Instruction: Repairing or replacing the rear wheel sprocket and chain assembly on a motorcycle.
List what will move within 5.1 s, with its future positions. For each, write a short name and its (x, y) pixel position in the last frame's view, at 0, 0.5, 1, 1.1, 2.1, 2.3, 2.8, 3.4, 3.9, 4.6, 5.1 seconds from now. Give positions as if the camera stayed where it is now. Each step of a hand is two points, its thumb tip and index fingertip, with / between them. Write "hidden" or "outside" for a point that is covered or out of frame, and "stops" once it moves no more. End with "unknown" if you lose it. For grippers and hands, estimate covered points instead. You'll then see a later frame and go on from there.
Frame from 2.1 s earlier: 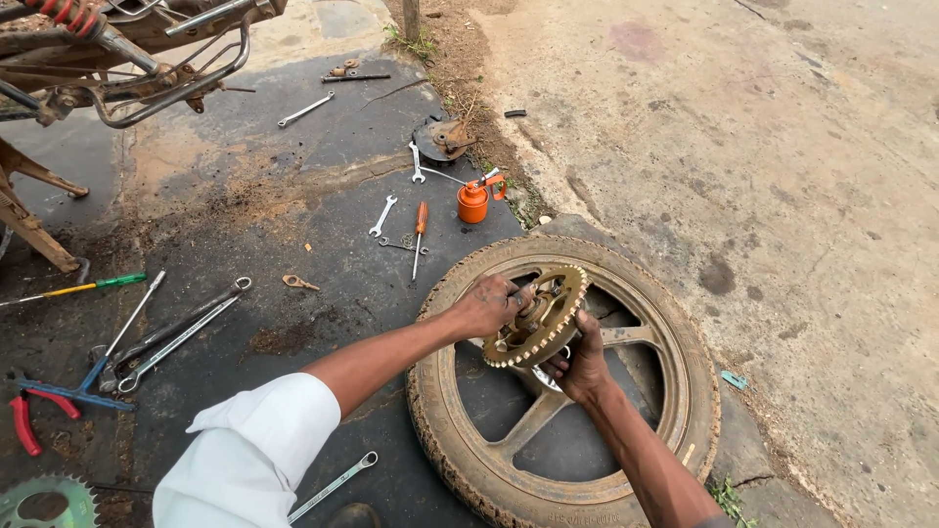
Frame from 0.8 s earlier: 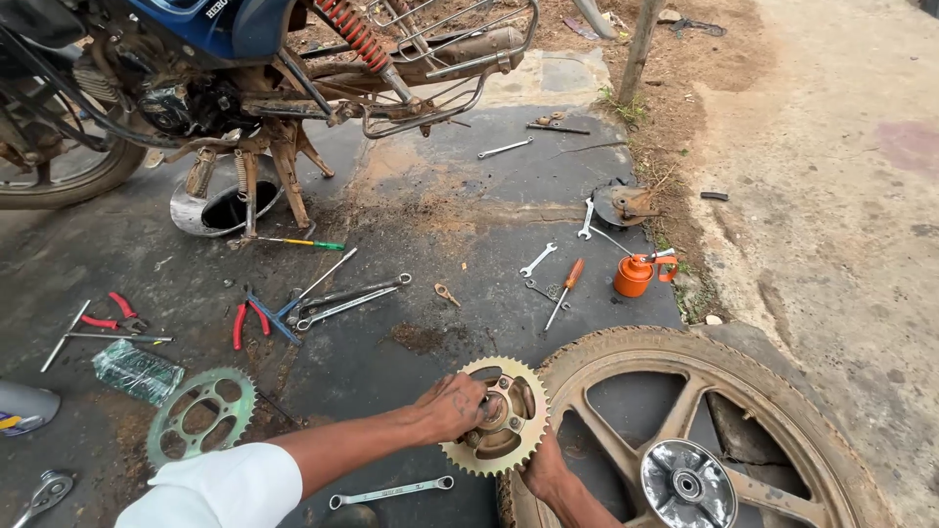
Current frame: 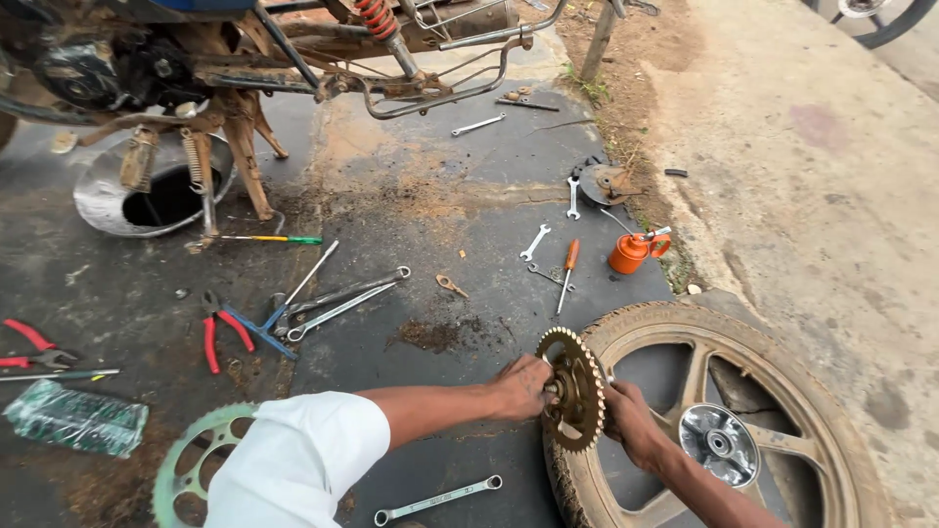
gold sprocket with hub: (569, 389) (517, 247) (509, 237) (509, 231) (559, 202) (554, 210) (550, 157) (504, 132) (484, 125) (471, 135) (474, 116)
left hand: (555, 401)/(543, 384) (497, 261)/(492, 256) (491, 235)/(492, 225) (500, 224)/(497, 216) (455, 128)/(438, 101) (462, 122)/(447, 97) (471, 120)/(451, 105) (439, 131)/(441, 111) (444, 135)/(439, 119) (445, 132)/(440, 116) (450, 134)/(450, 119)
right hand: (599, 381)/(593, 400) (535, 235)/(532, 239) (527, 216)/(524, 231) (527, 206)/(524, 225) (572, 197)/(567, 200) (573, 198)/(565, 209) (555, 114)/(549, 146) (522, 110)/(523, 126) (497, 97)/(495, 101) (478, 113)/(482, 112) (516, 72)/(510, 78)

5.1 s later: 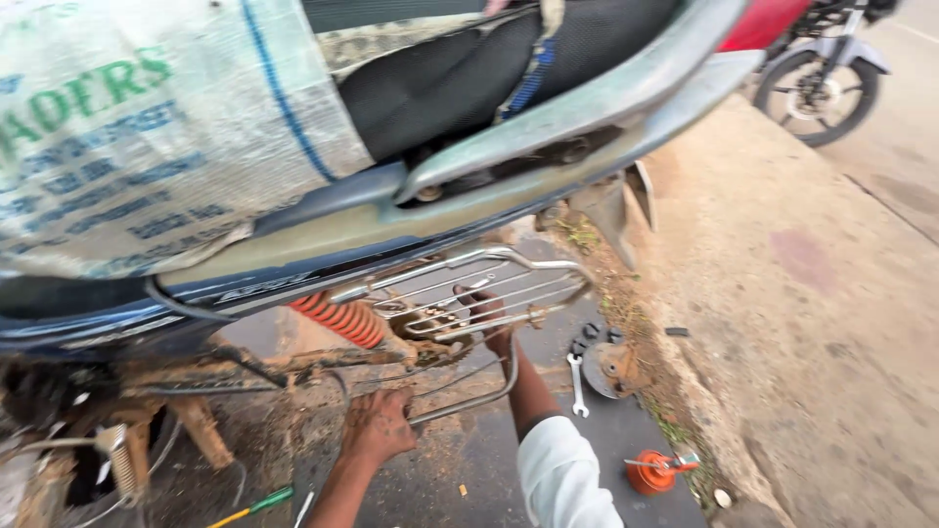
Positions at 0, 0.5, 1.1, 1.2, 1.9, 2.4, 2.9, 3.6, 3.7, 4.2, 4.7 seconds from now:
gold sprocket with hub: (423, 331) (378, 348) stops
rusty chain adjuster: outside outside outside outside outside outside (361, 494) (369, 495) (381, 497) outside outside
left hand: (411, 428)/(405, 394) (396, 427)/(382, 407) (377, 440)/(364, 413) (377, 439)/(363, 414) (374, 448)/(374, 420) outside outside outside outside outside outside
right hand: (467, 296)/(459, 294) (478, 505)/(486, 517) outside outside outside outside (371, 488)/(358, 487) (384, 496)/(373, 498) (392, 496)/(382, 502) outside outside

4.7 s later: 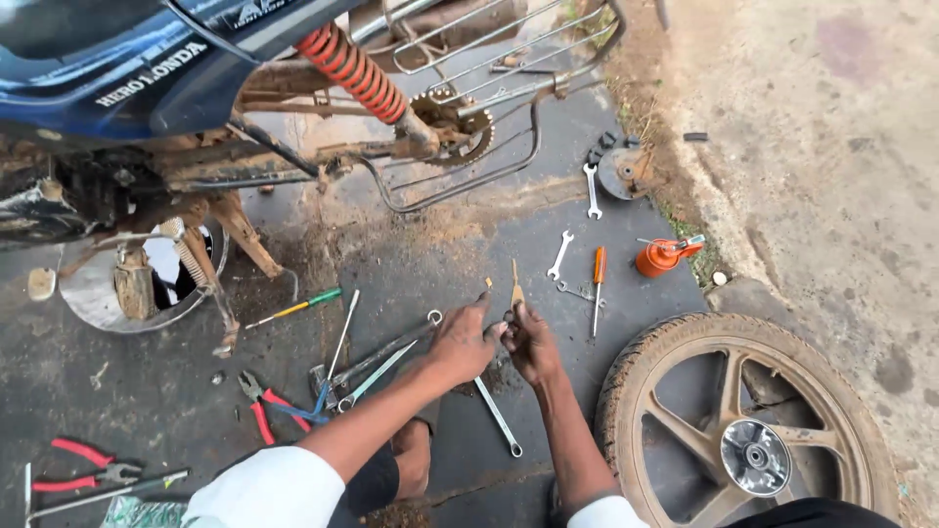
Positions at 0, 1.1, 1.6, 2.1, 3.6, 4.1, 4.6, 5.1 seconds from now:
rusty chain adjuster: (516, 290) (454, 312) (453, 315) (469, 300) (467, 307) (466, 331) (477, 323) (479, 286)
orange oil can: (657, 258) (657, 258) (657, 258) (657, 258) (657, 258) (678, 243) (570, 344) (557, 352)
left hand: (502, 322)/(485, 292) (448, 313)/(456, 300) (438, 314)/(456, 302) (459, 304)/(457, 296) (459, 309)/(458, 296) (451, 329)/(463, 313) (466, 317)/(475, 310) (471, 298)/(461, 293)
right hand: (522, 302)/(514, 305) (477, 328)/(478, 329) (477, 339)/(484, 339) (517, 308)/(525, 287) (519, 309)/(527, 307) (642, 245)/(639, 234) (558, 298)/(559, 299) (553, 359)/(578, 345)

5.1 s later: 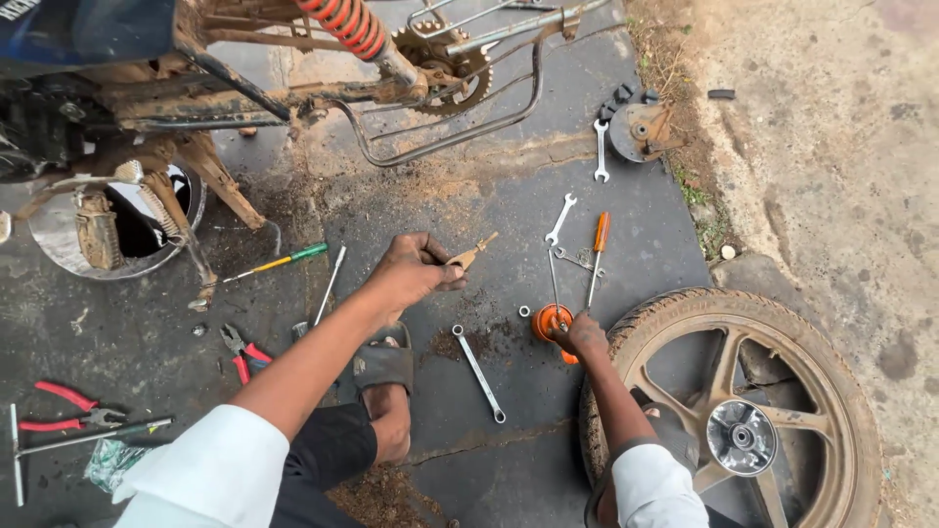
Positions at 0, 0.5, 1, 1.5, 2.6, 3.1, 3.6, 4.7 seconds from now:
rusty chain adjuster: (468, 255) (468, 261) (465, 269) (460, 274) (461, 272) stops
orange oil can: (553, 324) (594, 365) (542, 391) (528, 406) (512, 412) stops
left hand: (458, 268)/(448, 261) (473, 274)/(488, 264) (467, 271)/(480, 257) (486, 288)/(483, 268) (483, 288)/(481, 266) (478, 287)/(481, 269) (489, 288)/(483, 265) (488, 289)/(483, 264)
right hand: (548, 331)/(576, 319) (598, 342)/(619, 363) (618, 368)/(599, 388) (581, 386)/(577, 416) (572, 383)/(577, 423) (571, 383)/(576, 424) (572, 380)/(574, 419) (567, 385)/(562, 420)

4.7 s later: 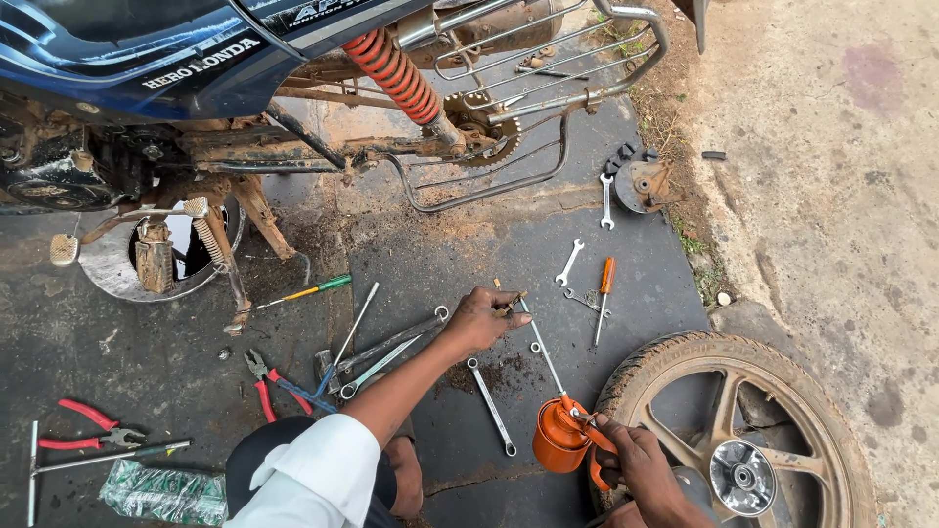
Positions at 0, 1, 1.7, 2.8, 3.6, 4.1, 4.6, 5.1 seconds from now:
rusty chain adjuster: (509, 304) (508, 307) (506, 306) (509, 309) (514, 323) (478, 308) (483, 311) (492, 293)
orange oil can: (562, 434) (569, 425) (564, 432) (572, 423) (565, 422) (492, 341) (495, 320) (495, 320)
small dark combination spanner: (587, 302) (587, 302) (587, 302) (587, 302) (587, 302) (587, 302) (598, 307) (566, 321)
left hand: (531, 321)/(523, 299) (529, 323)/(524, 301) (529, 321)/(524, 303) (520, 306)/(522, 304) (534, 298)/(531, 296) (486, 288)/(492, 295) (487, 312)/(487, 300) (494, 301)/(502, 290)
right hand: (604, 414)/(600, 448) (609, 407)/(613, 442) (605, 409)/(599, 443) (610, 408)/(603, 435) (580, 398)/(570, 413) (501, 353)/(493, 348) (578, 325)/(575, 311) (570, 333)/(570, 324)

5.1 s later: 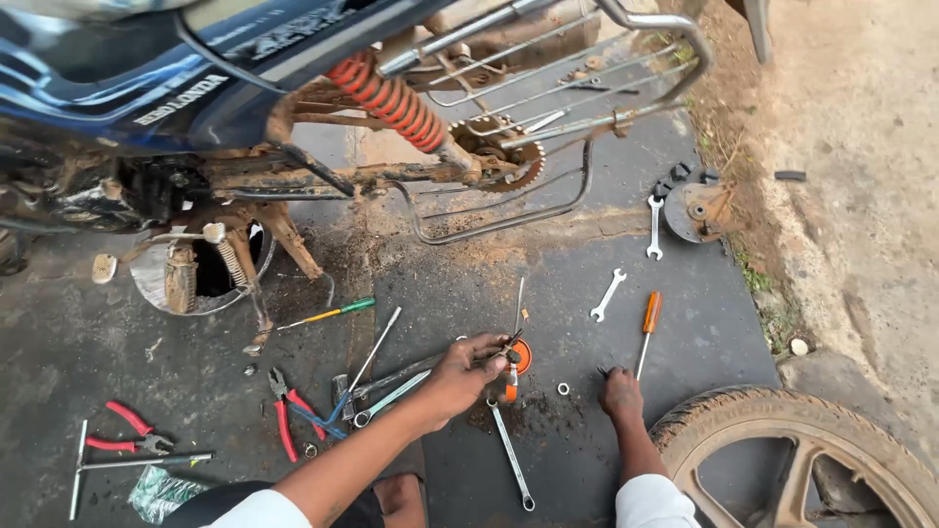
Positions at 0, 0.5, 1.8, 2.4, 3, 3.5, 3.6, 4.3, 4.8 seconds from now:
rusty chain adjuster: (506, 352) (487, 351) (464, 391) (451, 404) (447, 411) (478, 405) (479, 412) (456, 394) (467, 389)
small dark combination spanner: (605, 373) (546, 328) (475, 420) (452, 458) (436, 478) (516, 399) (521, 396) (457, 458) (524, 393)
left hand: (507, 362)/(518, 349) (492, 359)/(494, 348) (478, 404)/(481, 395) (456, 412)/(461, 392) (452, 425)/(455, 423) (479, 421)/(495, 402) (478, 423)/(497, 407) (455, 416)/(455, 382) (469, 408)/(480, 392)
right hand: (611, 383)/(613, 373) (590, 310)/(584, 316) (492, 403)/(497, 388) (472, 424)/(484, 409) (460, 430)/(472, 414) (547, 372)/(526, 382) (560, 368)/(538, 378) (479, 423)/(491, 405) (549, 368)/(534, 374)

